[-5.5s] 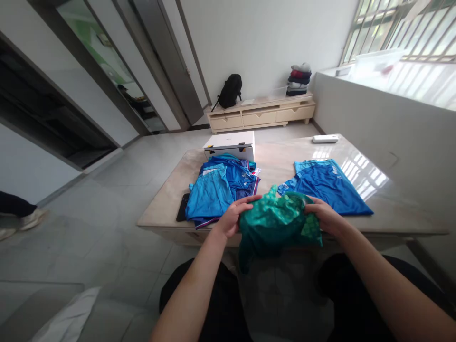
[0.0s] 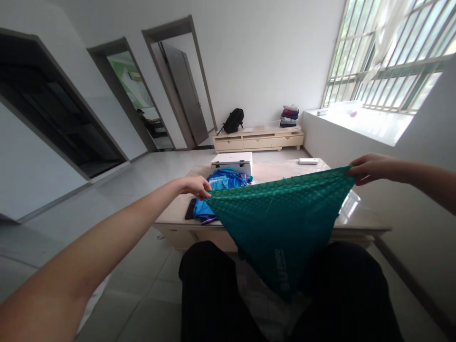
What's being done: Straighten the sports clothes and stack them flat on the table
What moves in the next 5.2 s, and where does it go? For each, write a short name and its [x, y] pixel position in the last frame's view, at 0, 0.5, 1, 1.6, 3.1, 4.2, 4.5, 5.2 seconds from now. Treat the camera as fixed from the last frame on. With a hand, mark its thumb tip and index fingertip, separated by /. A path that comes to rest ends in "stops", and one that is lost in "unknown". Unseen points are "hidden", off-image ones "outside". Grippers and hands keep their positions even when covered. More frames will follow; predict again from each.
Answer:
green Suzhou Marathon shirt: [281, 231] [278, 232] [273, 234] [266, 240] [266, 238] [284, 200] [288, 195] [294, 187]
left hand: [212, 198]/[209, 188] [249, 188]/[249, 188] unknown
right hand: [343, 172]/[343, 175] [314, 189]/[305, 192] [324, 172]/[322, 169] [270, 207]/[270, 200] [276, 218]/[275, 221] [304, 149]/[308, 151] unknown

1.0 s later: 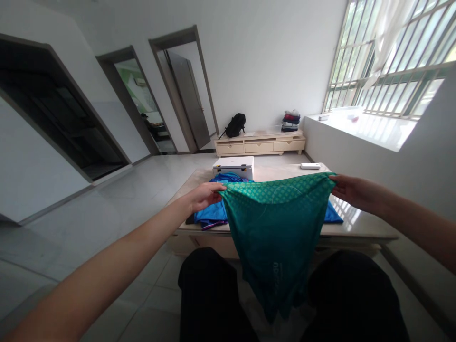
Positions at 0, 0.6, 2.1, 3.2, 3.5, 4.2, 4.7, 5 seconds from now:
green Suzhou Marathon shirt: [276, 239] [270, 247] [269, 244] [288, 205] [292, 200] [298, 191] [298, 188] [294, 196]
right hand: [329, 177]/[326, 173] [274, 212]/[273, 205] [279, 223]/[278, 226] [308, 154]/[312, 155] unknown

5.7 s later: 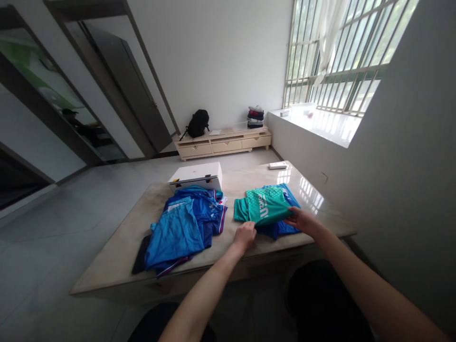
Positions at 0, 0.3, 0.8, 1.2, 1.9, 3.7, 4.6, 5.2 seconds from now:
green Suzhou Marathon shirt: [266, 206] [286, 232] [312, 185] [277, 203] [335, 261] stops
blue gradient Yantai shirt: [174, 234] [174, 234] [174, 234] [174, 234] [174, 234] [259, 329] [251, 296] [266, 291]
left hand: [254, 228]/[256, 226] [259, 209]/[261, 208] [293, 191]/[293, 192] unknown
right hand: [287, 208]/[289, 208] [319, 206]/[320, 205] [299, 136]/[294, 140] [264, 237]/[266, 236] [261, 218]/[264, 208] unknown

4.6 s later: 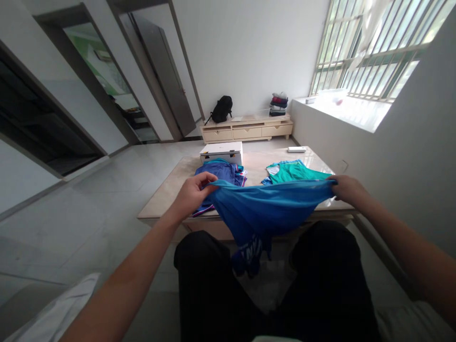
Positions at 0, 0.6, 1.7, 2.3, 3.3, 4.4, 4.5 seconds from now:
blue gradient Yantai shirt: [265, 214] [276, 209] [267, 203] [265, 189] [266, 190] [265, 203] [263, 202]
left hand: [222, 184]/[220, 185] [250, 215]/[248, 203] [205, 180]/[208, 178] [198, 159]/[196, 156] unknown
right hand: [332, 187]/[323, 185] [301, 158]/[294, 156] [329, 160]/[323, 159] [337, 139]/[329, 134] [346, 141]/[335, 138] [334, 153]/[332, 156] [333, 153]/[334, 158]

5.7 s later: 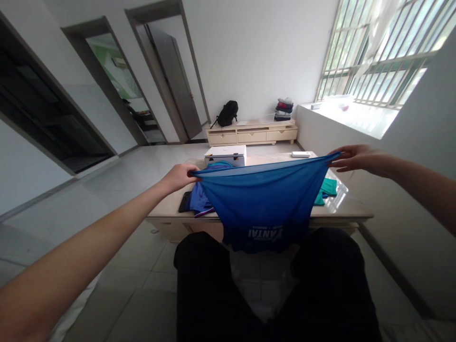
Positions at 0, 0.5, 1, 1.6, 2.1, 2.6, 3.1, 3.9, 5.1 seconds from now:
blue gradient Yantai shirt: [265, 204] [264, 199] [259, 202] [262, 219] [270, 229] [291, 281] [261, 256] [258, 264] [263, 241]
left hand: [204, 180]/[201, 177] [203, 174]/[197, 179] [205, 172]/[198, 179] [222, 175]/[217, 180] [148, 205]/[156, 207] [204, 204]/[216, 209] [272, 205]/[270, 200] [269, 205]/[256, 204] [234, 227]/[239, 223]
right hand: [332, 161]/[327, 157] [325, 157]/[328, 161] [320, 165]/[324, 167] [306, 169]/[305, 171] unknown

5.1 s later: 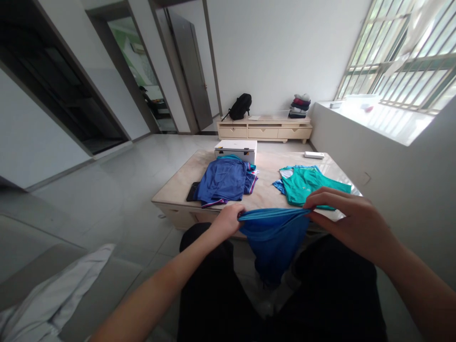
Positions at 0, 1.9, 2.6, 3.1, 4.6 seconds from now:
blue gradient Yantai shirt: [274, 239] [286, 241] [278, 199] [307, 17] [273, 190]
left hand: [242, 222]/[248, 219] [225, 221]/[223, 225] [229, 138]/[238, 144] outside [258, 213]/[262, 204]

